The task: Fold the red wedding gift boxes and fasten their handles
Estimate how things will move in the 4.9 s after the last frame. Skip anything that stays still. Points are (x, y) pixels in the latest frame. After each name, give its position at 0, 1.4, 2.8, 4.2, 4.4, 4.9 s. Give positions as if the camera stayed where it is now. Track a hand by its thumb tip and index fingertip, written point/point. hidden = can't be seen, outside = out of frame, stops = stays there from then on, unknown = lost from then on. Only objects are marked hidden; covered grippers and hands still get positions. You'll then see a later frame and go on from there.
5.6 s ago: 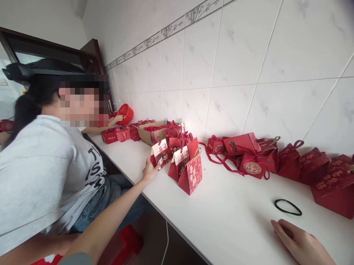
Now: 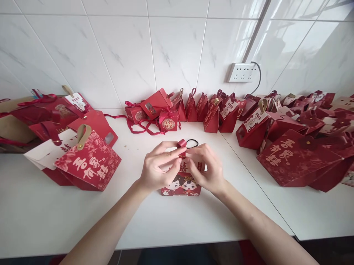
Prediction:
red and white gift box with cartoon wedding couple: (181, 180) (181, 183) (182, 184) (180, 192) (180, 189) (179, 193)
left hand: (177, 159)/(189, 149) (179, 158)/(189, 149) (178, 161)/(185, 150) (179, 164)/(191, 161) (179, 163)/(188, 154) (180, 163)/(186, 154)
right hand: (190, 159)/(185, 156) (186, 158)/(187, 158) (188, 159)/(188, 160) (187, 164)/(188, 163) (187, 162)/(187, 161) (187, 164)/(185, 162)

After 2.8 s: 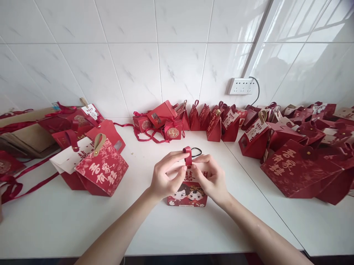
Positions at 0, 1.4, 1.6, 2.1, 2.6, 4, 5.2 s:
red and white gift box with cartoon wedding couple: (188, 188) (186, 196) (186, 193) (185, 196) (186, 196) (187, 190) (188, 191)
left hand: (183, 167)/(190, 156) (185, 169)/(196, 166) (185, 169)/(194, 160) (186, 168)/(191, 160) (191, 172)/(193, 159) (186, 166)/(193, 155) (184, 168)/(193, 156)
right hand: (193, 164)/(193, 166) (192, 169)/(193, 169) (192, 168)/(192, 167) (192, 169)/(190, 168) (193, 174)/(192, 171) (194, 166)/(194, 159) (193, 166)/(195, 166)

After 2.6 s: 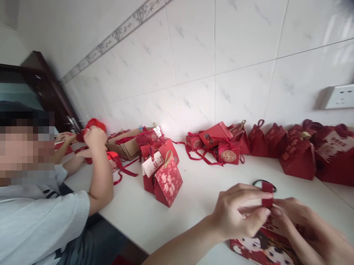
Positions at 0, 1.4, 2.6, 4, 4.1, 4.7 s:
red and white gift box with cartoon wedding couple: (264, 240) (266, 232) (269, 235) (270, 241) (269, 241) (269, 245)
left hand: (270, 209)/(273, 193) (260, 199)/(273, 187) (259, 200)/(275, 189) (261, 204)/(273, 189) stops
right hand: (273, 213)/(269, 208) (273, 202)/(274, 193) (273, 202)/(275, 203) stops

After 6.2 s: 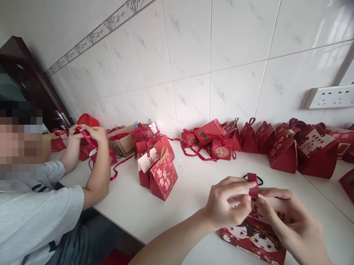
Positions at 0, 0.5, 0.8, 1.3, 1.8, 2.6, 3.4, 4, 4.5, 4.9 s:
red and white gift box with cartoon wedding couple: (255, 230) (256, 234) (256, 226) (253, 221) (245, 204) (251, 169) (258, 172) (241, 164) (258, 174) (259, 168)
left hand: (252, 198)/(259, 184) (253, 199)/(259, 184) (249, 194)/(260, 182) (246, 191)/(261, 182) (227, 177)/(232, 161) (251, 189)/(235, 163) (248, 193)/(234, 161) (248, 182)/(237, 165) (253, 191)/(247, 167) (239, 176)/(243, 168)
right hand: (258, 199)/(260, 199) (257, 199)/(260, 197) (260, 194)/(262, 196) (263, 193)/(263, 195) (256, 194)/(254, 180) (267, 177)/(259, 171) (264, 186)/(263, 178) (257, 178)/(250, 179) (254, 187)/(248, 179) (272, 177)/(261, 175)

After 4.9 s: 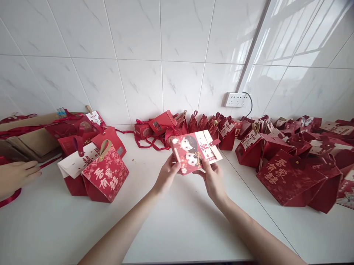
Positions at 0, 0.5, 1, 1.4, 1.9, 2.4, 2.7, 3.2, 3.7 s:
red and white gift box with cartoon wedding couple: (195, 152) (192, 167) (195, 158) (202, 166) (203, 169) (193, 159) (198, 166) (202, 170) (198, 167)
left hand: (180, 161)/(185, 154) (177, 157)/(190, 169) (190, 177)/(180, 151) (189, 181)/(181, 153) (193, 184)/(184, 155) (188, 179)/(178, 158) (189, 182)/(180, 156) (189, 184)/(180, 153) (189, 184)/(181, 157)
right hand: (202, 158)/(197, 157) (202, 156)/(198, 173) (204, 160)/(202, 156) (204, 159)/(202, 160) (208, 154)/(200, 164) (206, 156)/(202, 156) (204, 161)/(203, 158) (206, 157)/(201, 155) (204, 161)/(202, 159)

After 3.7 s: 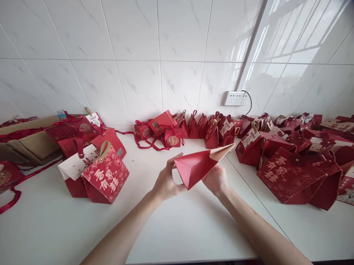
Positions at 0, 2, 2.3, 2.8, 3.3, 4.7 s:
red and white gift box with cartoon wedding couple: (199, 166) (206, 174) (204, 172) (213, 177) (202, 166) (191, 157)
left hand: (190, 183)/(182, 157) (194, 188)/(183, 157) (195, 189)/(183, 157) (194, 187)/(195, 171) (190, 181)/(178, 156) (181, 160)/(181, 174)
right hand: (204, 160)/(203, 158) (206, 158)/(197, 158) (200, 157)/(193, 163) unknown

